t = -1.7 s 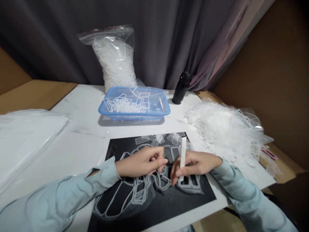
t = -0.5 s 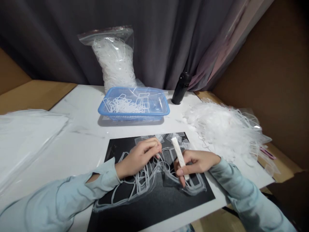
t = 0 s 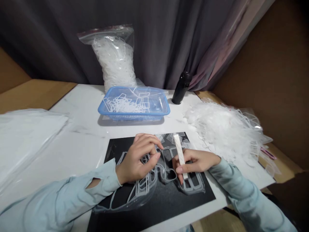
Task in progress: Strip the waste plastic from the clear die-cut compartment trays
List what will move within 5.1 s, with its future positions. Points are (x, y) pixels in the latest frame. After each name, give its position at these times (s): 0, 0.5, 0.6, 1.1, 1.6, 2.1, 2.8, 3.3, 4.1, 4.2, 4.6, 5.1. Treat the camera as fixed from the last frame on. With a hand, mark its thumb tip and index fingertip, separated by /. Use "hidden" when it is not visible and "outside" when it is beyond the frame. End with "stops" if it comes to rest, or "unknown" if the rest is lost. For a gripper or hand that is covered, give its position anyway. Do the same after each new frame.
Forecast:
white pen-shaped craft tool: (181, 157) (184, 151) (185, 144) (187, 131) (185, 134) (186, 134) (183, 134) (180, 136) (197, 135) (196, 132) (194, 147) (199, 148)
left hand: (157, 153)/(151, 162) (159, 161)/(157, 159) (160, 162)/(160, 158) (166, 163)/(170, 157) (168, 167)/(174, 155) (167, 167)/(173, 156) (168, 166)/(173, 156) (168, 166)/(173, 156) (168, 165)/(172, 154) (168, 166)/(173, 154) (166, 162)/(169, 157) (168, 173)/(177, 157)
right hand: (178, 173)/(182, 187) (179, 163)/(180, 179) (177, 153)/(176, 168) (176, 136)/(171, 141) (175, 142)/(178, 150) (175, 142)/(178, 151) (174, 144)/(174, 150) (174, 145)/(177, 154) (194, 148)/(201, 162) (191, 143)/(193, 156) (177, 143)/(178, 146) (177, 150)/(184, 145)

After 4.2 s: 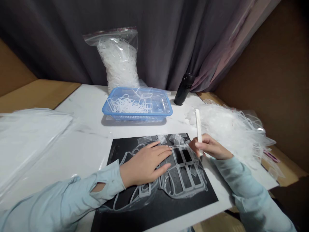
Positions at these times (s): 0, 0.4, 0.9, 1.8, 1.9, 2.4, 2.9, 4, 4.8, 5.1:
white pen-shaped craft tool: (199, 133) (197, 148) (202, 149) (199, 147) (199, 147) (201, 152) (201, 155) (200, 158) stops
left hand: (170, 166)/(175, 155) (168, 163)/(172, 157) (171, 173)/(180, 158) (172, 176)/(181, 158) (172, 177)/(181, 158) (171, 176)/(177, 168) (170, 176)/(174, 168) (168, 169)/(172, 169) (166, 172)/(163, 171) (170, 167)/(165, 165)
right hand: (194, 144)/(195, 157) (180, 144)/(181, 146) (180, 150)/(187, 146) (181, 155)/(185, 146) (180, 155)/(185, 146) (181, 153)/(186, 150) (180, 159)/(186, 156) (182, 160)/(187, 156) (183, 163)/(186, 158) (184, 163)/(187, 158)

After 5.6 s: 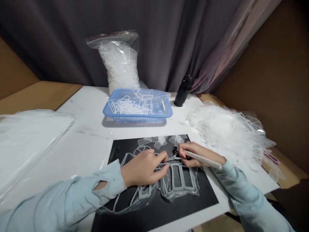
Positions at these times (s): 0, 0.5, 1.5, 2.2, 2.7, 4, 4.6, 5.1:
left hand: (168, 166)/(164, 165) (166, 166)/(158, 170) (167, 161)/(161, 165) (167, 165)/(159, 170) (169, 167)/(159, 172) (166, 162)/(163, 163) (163, 154)/(160, 158) (160, 143)/(159, 136)

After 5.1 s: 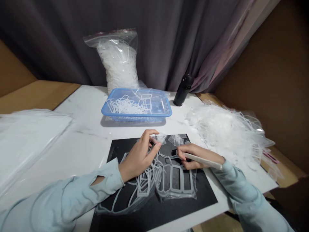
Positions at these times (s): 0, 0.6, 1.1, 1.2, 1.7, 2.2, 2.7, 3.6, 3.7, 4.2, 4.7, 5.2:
white pen-shaped craft tool: (199, 160) (199, 153) (196, 153) (196, 153) (196, 159) (195, 160) (194, 159) (199, 151) (199, 151) (198, 152) (197, 154) (197, 154)
left hand: (159, 143)/(158, 135) (171, 173)/(173, 161) (171, 170)/(168, 170) (170, 167)/(168, 170) (170, 165)/(164, 170) (166, 166)/(156, 173) (165, 167)/(154, 171) (162, 154)/(153, 162) (162, 153)/(153, 160) (165, 152)/(162, 156) (165, 153)/(164, 157) (167, 157)/(162, 159)
right hand: (183, 167)/(187, 161) (176, 156)/(184, 151) (174, 154)/(182, 151) (174, 154)/(181, 150) (173, 163)/(181, 158) (176, 160)/(181, 155) (175, 157)/(181, 153) (175, 155)/(184, 152) (176, 156)/(184, 153) (174, 155)/(183, 152) (173, 157)/(182, 153) (172, 159)/(181, 156)

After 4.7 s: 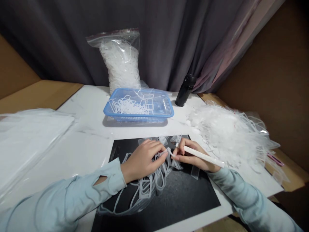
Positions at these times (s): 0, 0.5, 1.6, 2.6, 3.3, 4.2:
white pen-shaped craft tool: (200, 155) (199, 156) (196, 161) (195, 166) (193, 161) (203, 157)
left hand: (167, 154)/(166, 158) (169, 158)/(164, 160) (171, 162)/(162, 164) (165, 159)/(163, 163) (166, 160)/(164, 163) (166, 148)/(169, 156)
right hand: (176, 158)/(185, 155) (175, 160)/(183, 157) (173, 161)/(180, 160) (174, 162)/(180, 159) (173, 160)/(177, 156) (180, 144)/(184, 150)

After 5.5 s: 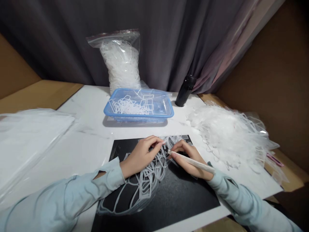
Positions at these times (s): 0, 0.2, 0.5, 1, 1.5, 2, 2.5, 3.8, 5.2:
left hand: (164, 143)/(165, 146) (163, 144)/(165, 146) (164, 145)/(165, 148) (163, 144)/(163, 145) (163, 144)/(163, 145) (162, 143)/(163, 145) (163, 144)/(164, 147) (160, 145)/(160, 148) (166, 167)/(168, 169)
right hand: (173, 154)/(173, 153) (172, 155)/(172, 154) (173, 154)/(172, 154) (176, 157)/(178, 159) (176, 158)/(178, 161) (174, 154)/(174, 154) (175, 152)/(176, 153) (175, 154)/(177, 155) (171, 157)/(164, 154)

